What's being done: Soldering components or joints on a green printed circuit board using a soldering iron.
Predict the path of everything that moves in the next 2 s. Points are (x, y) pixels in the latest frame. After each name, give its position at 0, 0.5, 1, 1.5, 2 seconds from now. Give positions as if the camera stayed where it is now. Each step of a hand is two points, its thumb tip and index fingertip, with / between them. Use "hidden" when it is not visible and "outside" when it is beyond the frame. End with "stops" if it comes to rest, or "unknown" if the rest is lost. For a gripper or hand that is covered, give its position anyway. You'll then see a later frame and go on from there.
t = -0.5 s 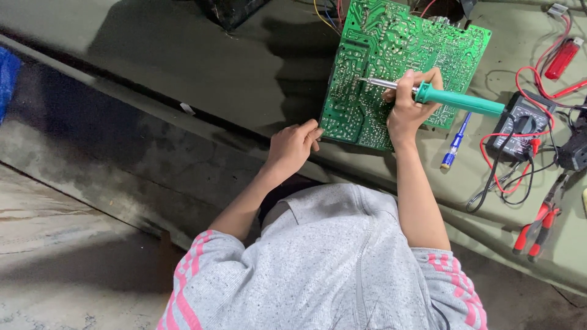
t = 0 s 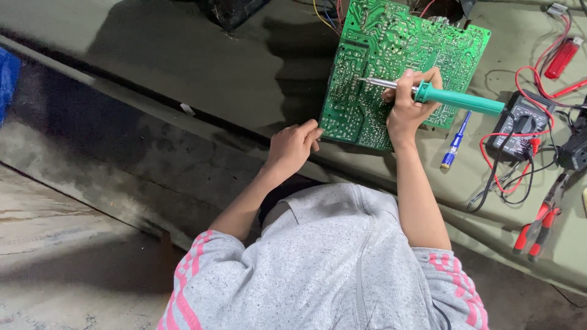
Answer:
green-handled soldering iron: (431, 94) (442, 97) (496, 92) (489, 69) (481, 68)
left hand: (321, 129)/(313, 145) (320, 131)/(316, 143) (317, 120)/(316, 132) (331, 96)/(325, 85) (327, 99)/(334, 78)
right hand: (408, 68)/(409, 83) (420, 71)/(418, 87) (476, 65)/(477, 84) (474, 39)/(468, 59) (465, 33)/(461, 56)

